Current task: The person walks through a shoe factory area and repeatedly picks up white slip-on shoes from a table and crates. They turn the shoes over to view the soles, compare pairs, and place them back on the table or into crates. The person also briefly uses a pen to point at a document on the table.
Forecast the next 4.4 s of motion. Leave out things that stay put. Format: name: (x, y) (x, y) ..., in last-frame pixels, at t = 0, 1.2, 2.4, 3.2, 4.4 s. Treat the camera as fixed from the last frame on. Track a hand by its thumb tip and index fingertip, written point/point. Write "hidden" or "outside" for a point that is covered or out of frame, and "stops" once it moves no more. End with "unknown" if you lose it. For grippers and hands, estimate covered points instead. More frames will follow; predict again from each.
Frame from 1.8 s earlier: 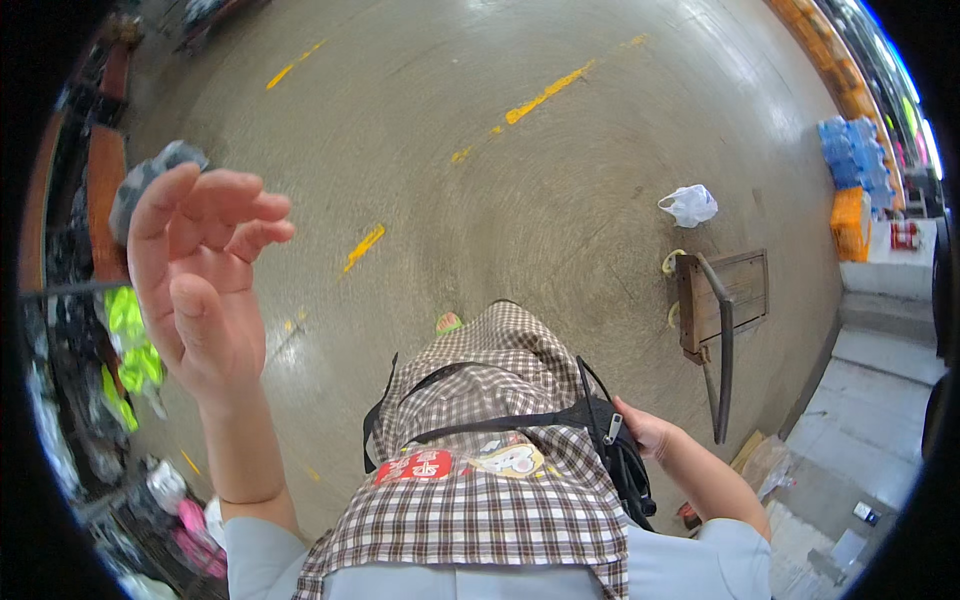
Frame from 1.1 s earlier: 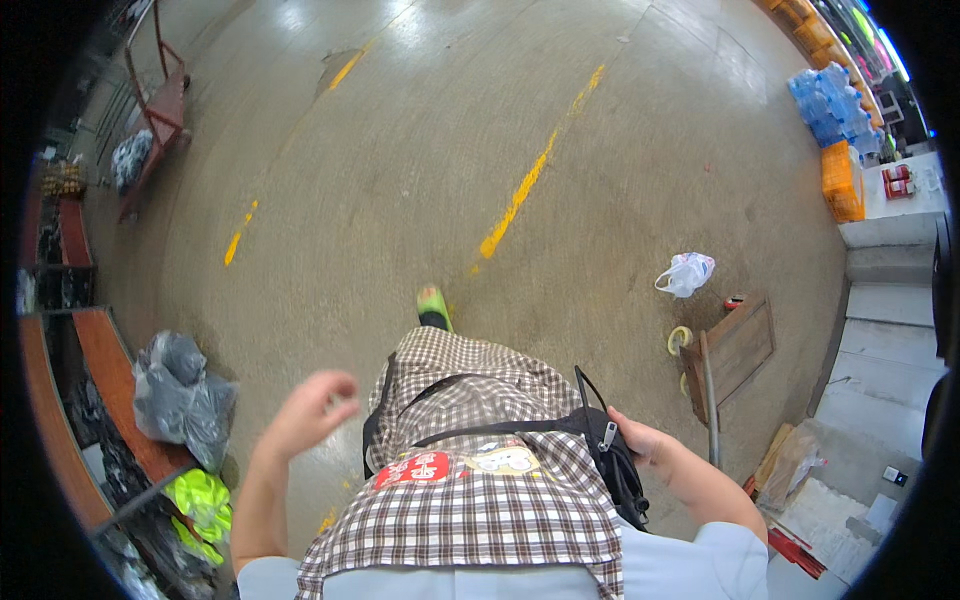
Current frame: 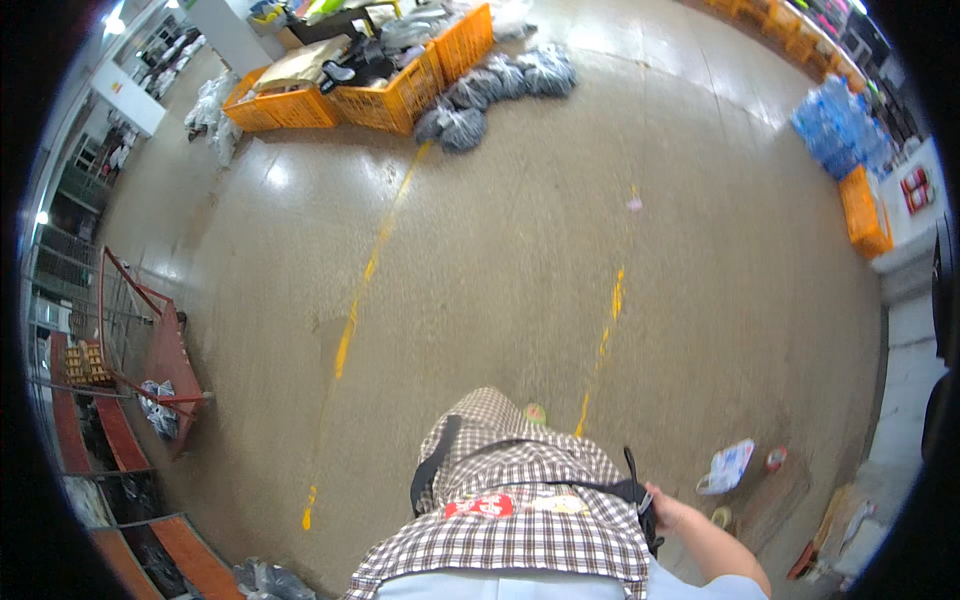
left hand: (424, 519)/(421, 516) (549, 32)/(542, 38) outside outside outside
right hand: (643, 481)/(617, 504) (637, 37)/(637, 47) outside outside outside

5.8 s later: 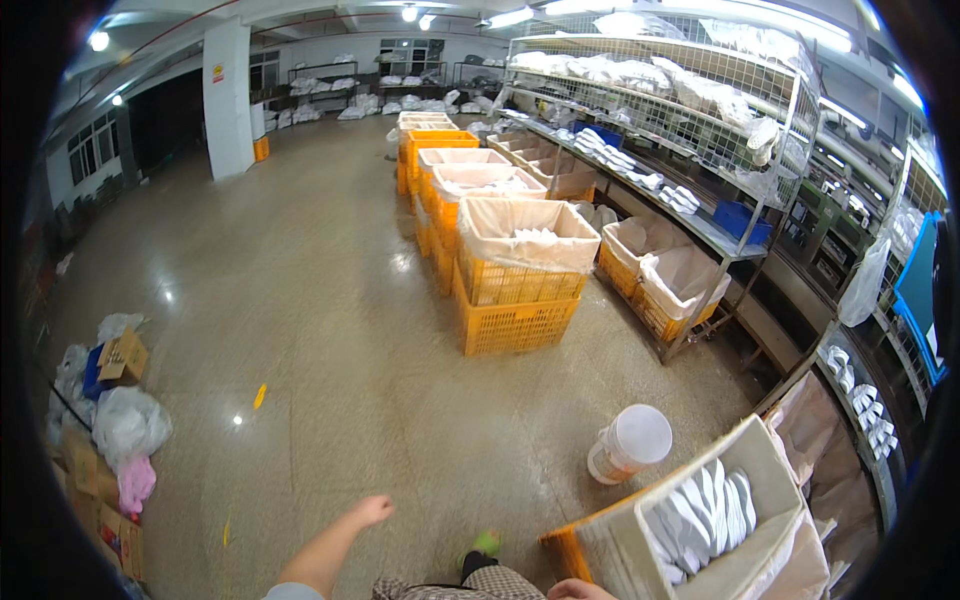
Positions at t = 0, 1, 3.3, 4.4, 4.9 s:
left hand: (389, 514)/(385, 512) (603, 269)/(601, 272) (516, 102)/(517, 102) (490, 138)/(488, 139) (511, 141)/(510, 142)
right hand: (558, 596)/(552, 588) (639, 289)/(635, 290) (532, 114)/(532, 118) (550, 130)/(552, 132) unknown

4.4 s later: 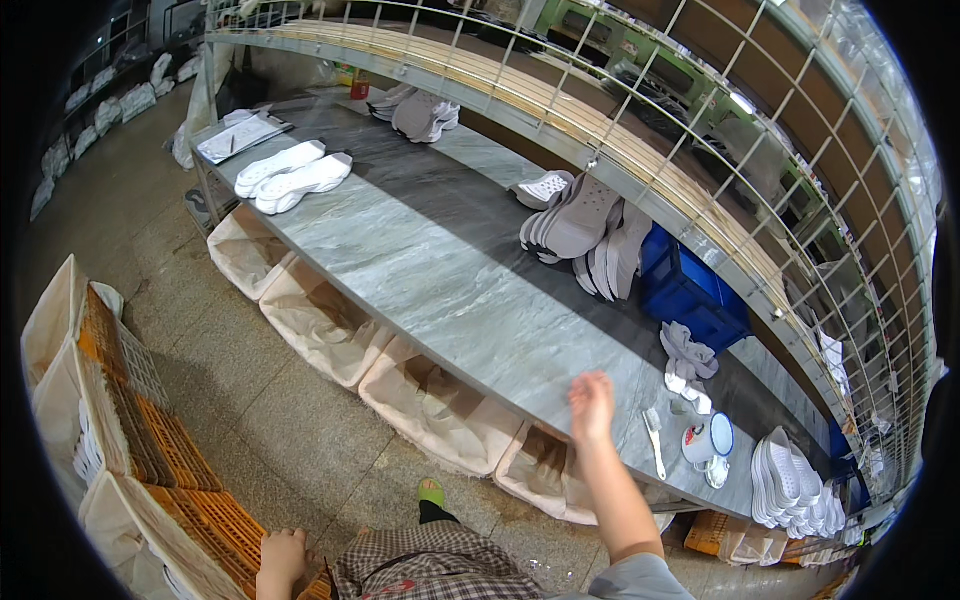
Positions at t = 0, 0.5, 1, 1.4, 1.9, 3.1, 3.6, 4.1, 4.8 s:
stack of white shoe soles: (615, 252) (604, 271) (590, 297) (575, 323) (553, 372) (334, 368) (282, 377) (253, 372) (220, 378)
white sole with black tread: hidden hidden hidden hidden hidden hidden hidden (372, 318) (339, 335)
left hand: (314, 554)/(297, 544) (401, 504)/(391, 495) (371, 509)/(365, 505) (453, 415)/(444, 369) (500, 408)/(498, 366) (294, 341)/(342, 338) (257, 351)/(304, 344) (255, 378)/(285, 357) (246, 411)/(274, 357)

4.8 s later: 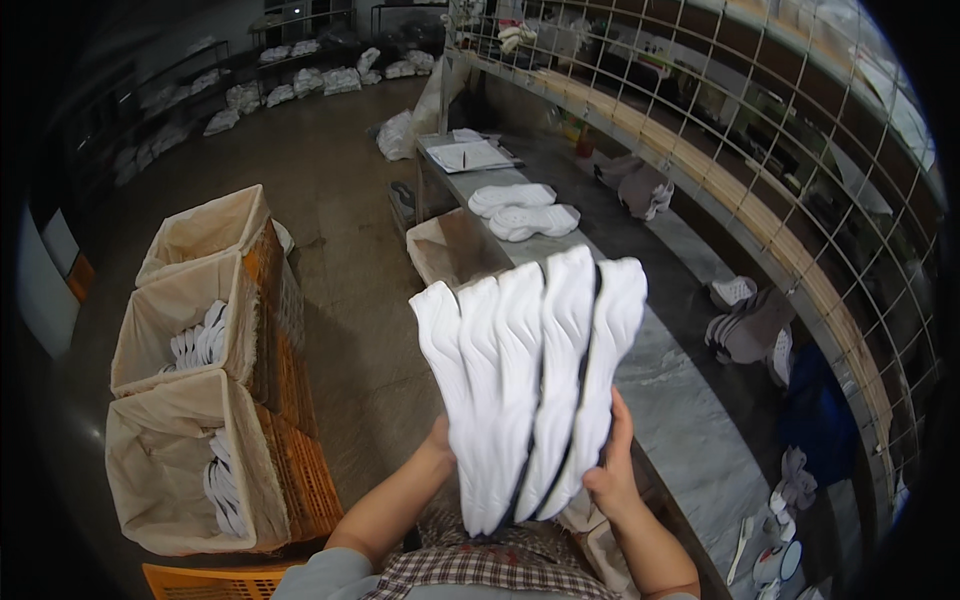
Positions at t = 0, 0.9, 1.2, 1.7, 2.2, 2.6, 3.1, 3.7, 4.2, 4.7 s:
stack of white shoe soles: (518, 387) (473, 368) (424, 411) (293, 461) (226, 463) (228, 459) (279, 423) (642, 386) (671, 393) (621, 484)
white sole with black tread: (597, 382) (513, 400) (531, 394) (385, 424) (298, 438) (299, 434) (337, 421) (675, 421) (713, 460) (696, 380)
left hand: (471, 412)/(505, 376) (523, 407)/(546, 377) (472, 417)/(489, 383) (345, 465)/(362, 452) (277, 471)/(291, 453) (267, 463)/(283, 443) (291, 438)/(317, 421) (595, 371)/(604, 373) (642, 375)/(629, 347) (623, 373)/(615, 333)
right hand: (591, 474)/(607, 384) (556, 395)/(549, 364) (573, 376)/(566, 350) (393, 423)/(387, 393) (304, 430)/(304, 402) (316, 424)/(315, 399) (340, 442)/(351, 404) (689, 430)/(685, 415) (702, 480)/(724, 461) (639, 449)/(698, 400)

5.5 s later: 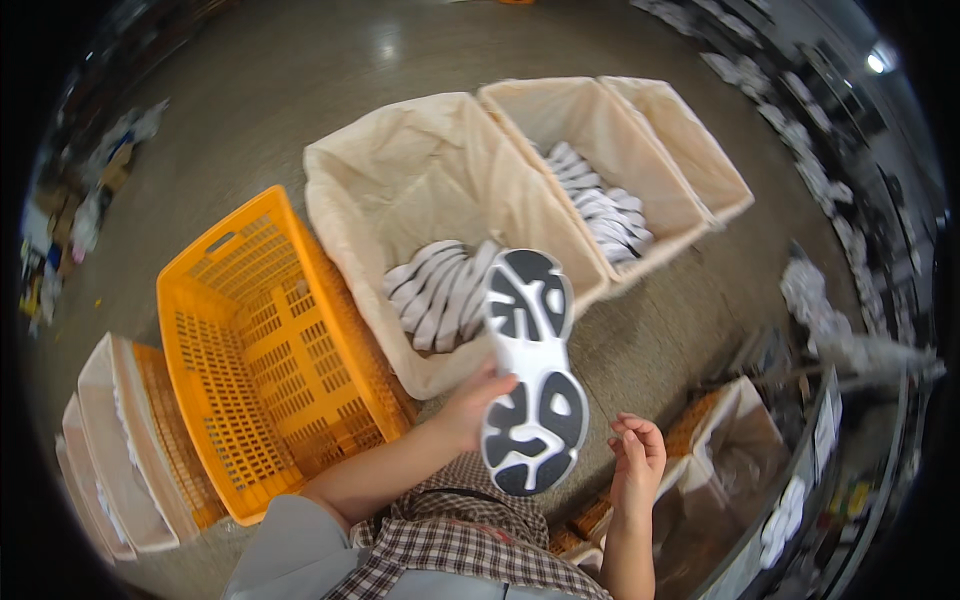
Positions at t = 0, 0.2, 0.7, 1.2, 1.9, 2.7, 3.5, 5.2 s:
white sole with black tread: (531, 372) (402, 333) (375, 312) (366, 342) (323, 467) outside outside (701, 577)
white sole with black tread: hidden hidden (417, 273) (414, 245) (429, 370) (416, 507) (430, 569) (667, 590)
left hand: (518, 381)/(535, 350) (393, 343)/(392, 317) (379, 319)/(355, 316) (376, 350)/(349, 354) (322, 500)/(285, 461) outside outside (717, 568)/(691, 593)
right hand: (629, 433)/(629, 423) (558, 333)/(553, 328) (446, 252)/(447, 248) (430, 237)/(429, 232) (362, 285)/(309, 261) (281, 492)/(230, 486) (393, 493)/(348, 505) outside

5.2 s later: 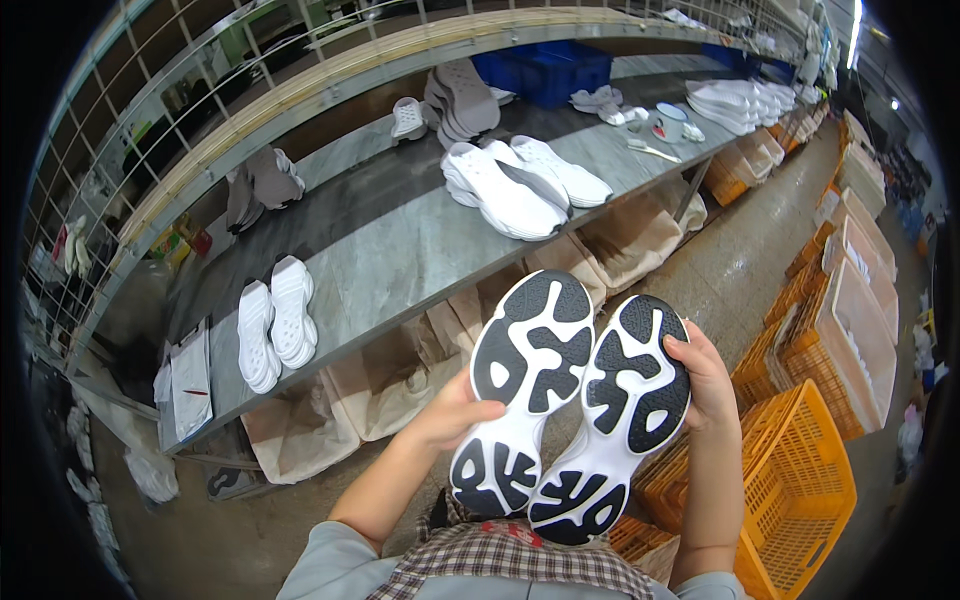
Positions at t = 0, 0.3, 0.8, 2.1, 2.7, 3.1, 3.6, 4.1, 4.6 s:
white sole with black tread: (522, 393) (463, 369) (456, 365) (479, 387) (483, 375) (504, 367) (562, 422) (576, 469) (562, 466)
white sole with black tread: (612, 420) (555, 391) (547, 384) (574, 409) (565, 395) (580, 422) outside outside hidden
left hand: (510, 409)/(518, 356) (441, 382)/(453, 331) (432, 375)/(448, 327) (471, 370)/(486, 342) (462, 392)/(476, 340) (481, 379)/(506, 350) (563, 405)/(579, 392) (580, 463)/(586, 444) (564, 473)/(566, 440)
right hand: (672, 340)/(659, 323) (602, 295)/(590, 283) (589, 286)/(578, 276) (612, 312)/(597, 313) (612, 320)/(605, 304) (638, 365)/(633, 351) outside outside outside

